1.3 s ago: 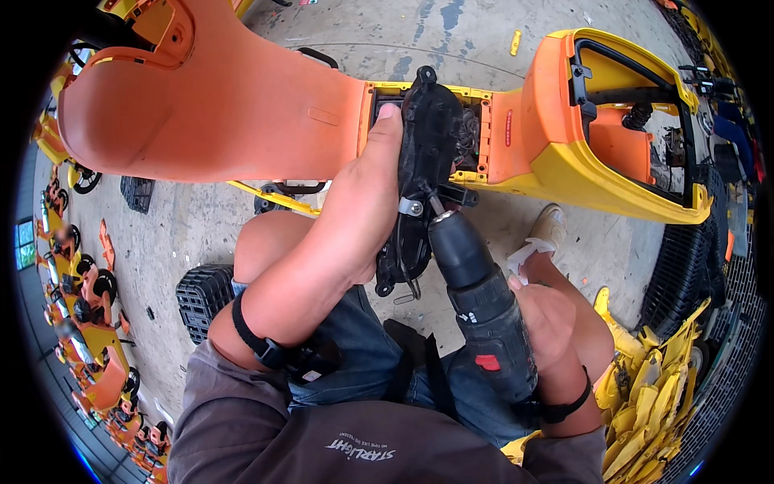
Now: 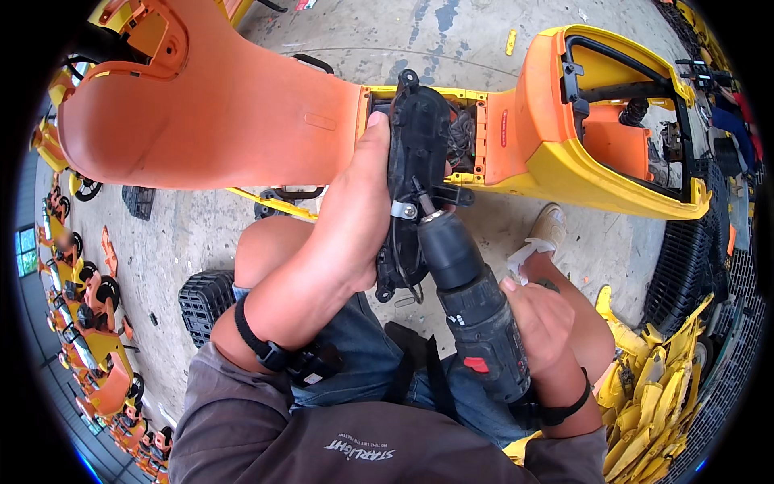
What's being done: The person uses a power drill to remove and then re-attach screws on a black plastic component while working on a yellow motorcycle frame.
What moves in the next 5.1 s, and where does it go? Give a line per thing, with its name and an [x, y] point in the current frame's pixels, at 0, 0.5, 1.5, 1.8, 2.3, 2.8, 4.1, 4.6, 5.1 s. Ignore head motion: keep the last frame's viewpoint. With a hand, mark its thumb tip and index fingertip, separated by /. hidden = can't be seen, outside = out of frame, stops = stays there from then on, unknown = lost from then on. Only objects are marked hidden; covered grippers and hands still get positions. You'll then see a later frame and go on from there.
black cordless power drill: [472, 300] [473, 299] [470, 296] [474, 298] [496, 312] stops
black oblong plastic component: [411, 181] [414, 181] [412, 183] [415, 179] [409, 163] [413, 163] [418, 165] [424, 168] [425, 168]
left hand: [377, 115]/[437, 148] [373, 115]/[435, 146] [385, 115]/[437, 140] [383, 108]/[438, 137] [366, 96]/[435, 132] [366, 93]/[440, 129] [373, 96]/[442, 126] [384, 98]/[447, 125] [381, 97]/[445, 128]
right hand: [488, 316]/[510, 278] [486, 318]/[512, 278] [507, 308]/[509, 279] [508, 309]/[514, 282] [498, 326]/[523, 288] [501, 328]/[519, 286] [496, 336]/[516, 290] stops

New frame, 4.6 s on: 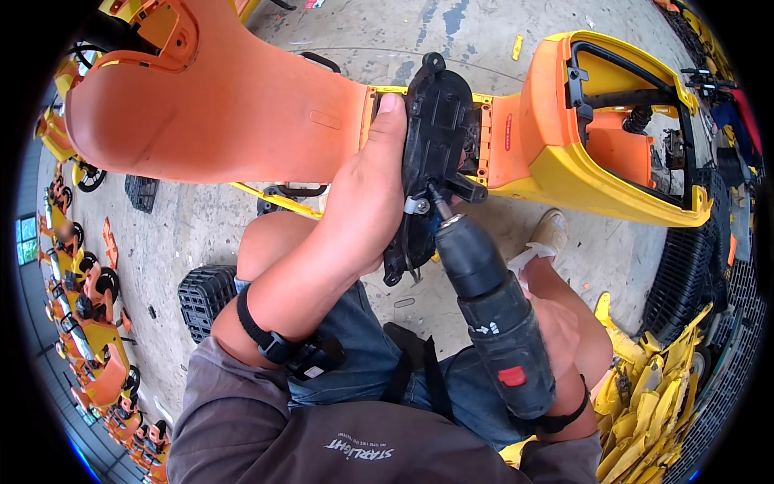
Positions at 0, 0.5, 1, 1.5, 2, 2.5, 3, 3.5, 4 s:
black cordless power drill: [496, 315] [492, 311] [508, 315] [514, 313] [573, 282] [604, 250] [608, 239] [622, 246] [580, 282]
black oblong plastic component: [428, 167] [429, 168] [427, 166] [427, 168] [426, 167] [408, 146] [433, 152] [452, 163] hidden
left hand: [390, 97]/[452, 125] [388, 96]/[450, 128] [384, 95]/[454, 130] [387, 98]/[454, 128] [390, 97]/[461, 139] [408, 122]/[425, 134] [438, 143]/[431, 145] [483, 106]/[487, 103] [486, 241]/[491, 205]
right hand: [496, 337]/[518, 290] [493, 335]/[519, 289] [504, 330]/[514, 297] [507, 328]/[521, 288] [536, 340]/[536, 289] [578, 313]/[573, 253] [582, 292]/[581, 240] [608, 322]/[588, 242] [572, 351]/[547, 283]

